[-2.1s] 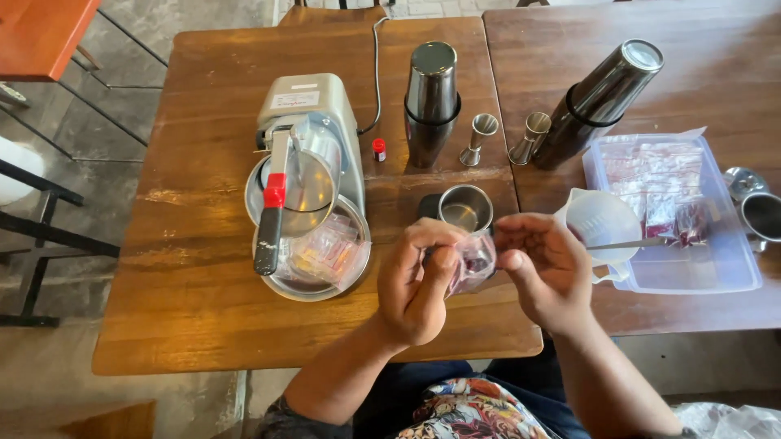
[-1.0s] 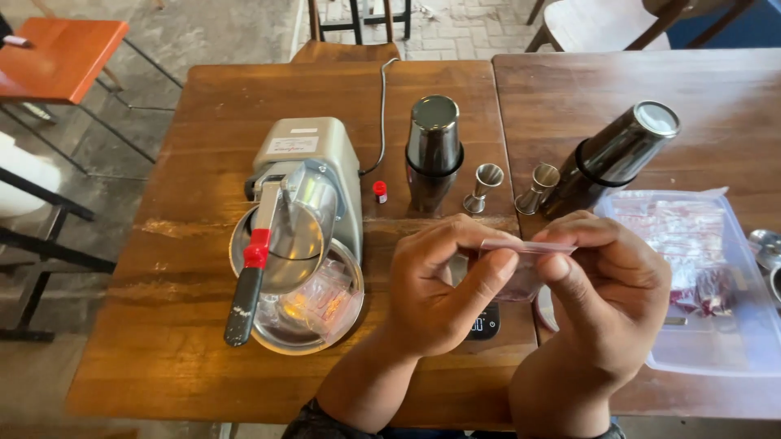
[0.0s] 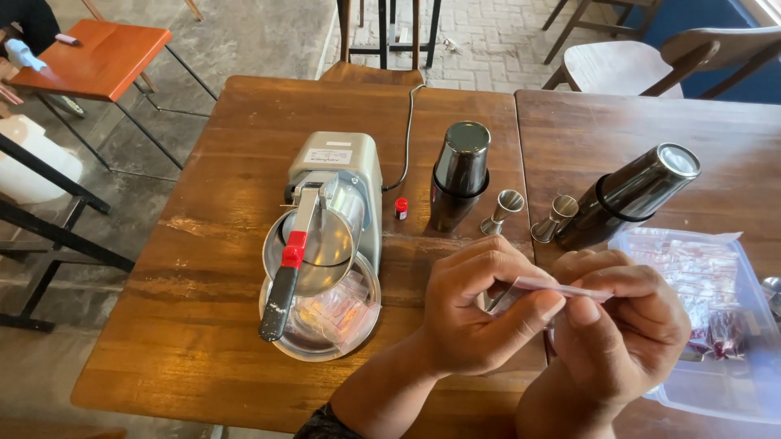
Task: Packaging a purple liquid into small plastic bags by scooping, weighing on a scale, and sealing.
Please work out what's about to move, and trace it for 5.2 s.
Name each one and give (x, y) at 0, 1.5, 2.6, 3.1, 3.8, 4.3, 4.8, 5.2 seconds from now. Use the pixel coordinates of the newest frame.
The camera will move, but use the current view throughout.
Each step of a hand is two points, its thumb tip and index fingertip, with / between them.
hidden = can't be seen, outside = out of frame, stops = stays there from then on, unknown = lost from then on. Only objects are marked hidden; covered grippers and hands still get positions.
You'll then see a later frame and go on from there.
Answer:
small zip bag of purple liquid: (549, 299) (553, 306) (521, 262) (533, 263) (536, 266) (712, 354) (707, 329) hidden
metal spoon: (665, 352) (665, 352) (665, 352) (665, 352) (665, 352) (665, 352) (665, 352) (647, 339)
left hand: (556, 295)/(547, 288) (542, 290)/(541, 293) (499, 240)/(521, 229) (512, 245)/(529, 232) (511, 249)/(514, 248) (465, 246)/(455, 240) (349, 254)/(357, 241) (586, 351)/(590, 313)
right hand: (580, 305)/(584, 294) (564, 302)/(572, 302) (545, 269)/(549, 235) (548, 265)/(559, 236) (548, 267)/(572, 252) (763, 347)/outside (744, 318)/(757, 309) (647, 348)/(667, 353)

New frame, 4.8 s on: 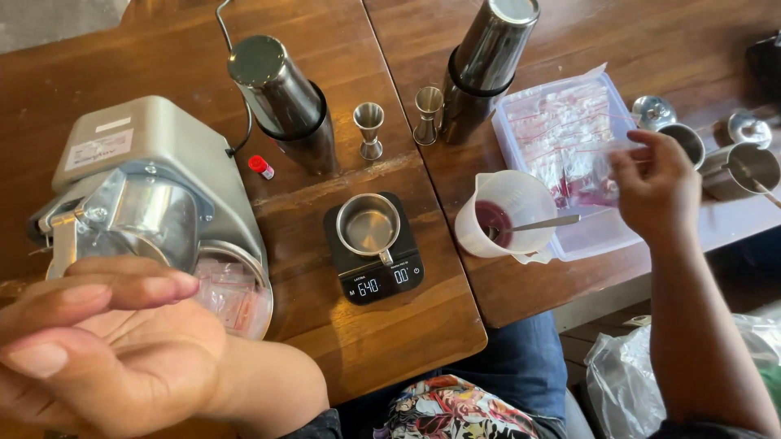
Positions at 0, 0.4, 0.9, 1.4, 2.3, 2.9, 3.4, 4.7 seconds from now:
metal spoon: (537, 224) (524, 226) (523, 226) (529, 258) (496, 233) (477, 219) (495, 244) hidden
left hand: (27, 351)/(89, 296) (452, 282)/(445, 239) (524, 258)/(485, 238) (518, 271)/(491, 240) (523, 346)/(524, 327) (516, 312)/(541, 303) (518, 279)/(453, 213) (507, 263)/(451, 200)
right hand: (618, 153)/(629, 137) (541, 218)/(561, 213) (513, 200)/(514, 194) (514, 229)/(512, 229) (485, 236)/(498, 246) (498, 219)/(486, 217) (507, 242)/(511, 254) (487, 234)/(485, 236)

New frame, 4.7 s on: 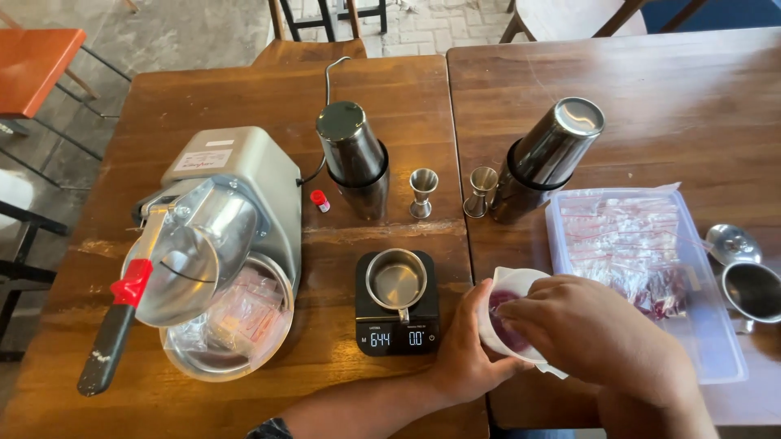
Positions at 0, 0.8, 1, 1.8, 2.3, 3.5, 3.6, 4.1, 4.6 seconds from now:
right hand: (513, 329)/(511, 330) (529, 296)/(534, 311) (509, 335)/(517, 345) (530, 323)/(526, 330) (513, 326)/(519, 339) (547, 310)/(545, 320) (532, 304)/(531, 313) (520, 319)/(519, 326) (521, 328)/(521, 339)

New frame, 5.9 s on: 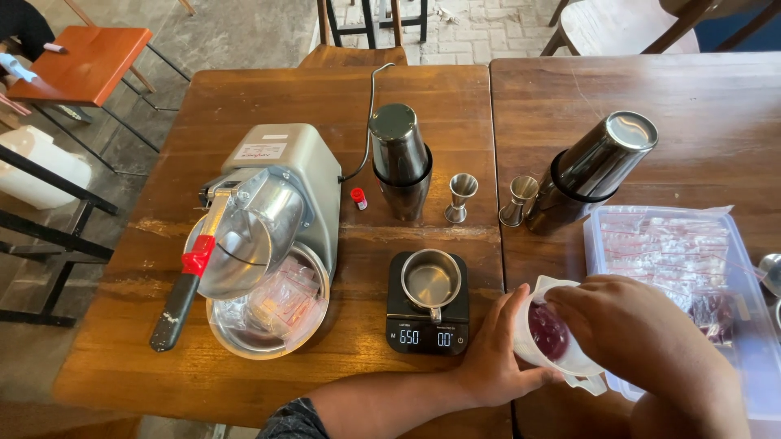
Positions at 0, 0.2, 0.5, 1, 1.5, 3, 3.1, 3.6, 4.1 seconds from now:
right hand: (565, 315)/(572, 326) (549, 343)/(551, 350) (570, 313)/(562, 313) (563, 315)/(554, 315) (565, 318)/(544, 305) (564, 327)/(554, 340) (557, 335)/(560, 346) (570, 330)/(577, 343) (576, 316)/(580, 332)

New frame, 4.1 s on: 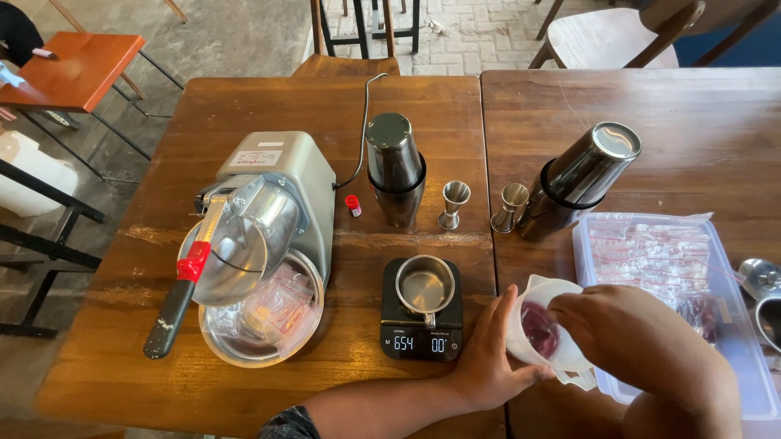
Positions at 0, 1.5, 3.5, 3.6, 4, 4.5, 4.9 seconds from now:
metal spoon: hidden hidden (554, 325) (556, 337) (548, 325) (553, 327) (576, 343)
right hand: (569, 320)/(573, 336) (547, 337)/(544, 346) (569, 328)/(565, 325) (574, 340)/(567, 346) (569, 331)/(560, 330) (570, 332)/(564, 328) (605, 343)/(601, 346)

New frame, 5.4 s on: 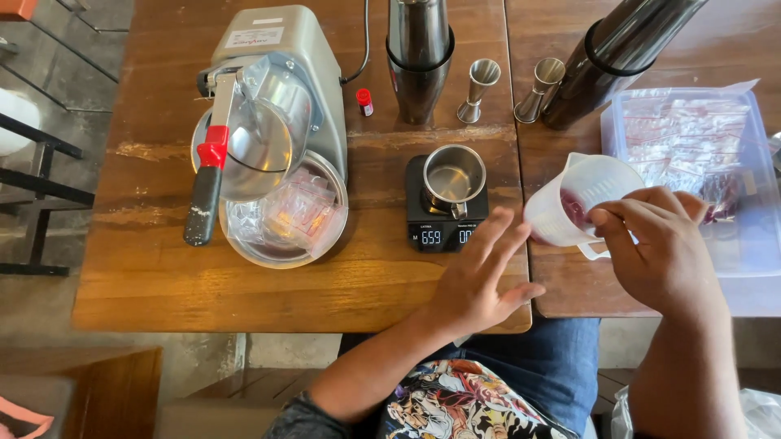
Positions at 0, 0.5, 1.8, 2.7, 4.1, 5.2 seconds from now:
left hand: (540, 289)/(524, 229) (599, 268)/(547, 174) (586, 251)/(541, 173) (577, 248)/(541, 172) stops
right hand: (599, 218)/(600, 230) (598, 218)/(591, 223) (593, 192)/(592, 214) (592, 185)/(588, 196) (593, 206)/(592, 215) (595, 183)/(575, 172)

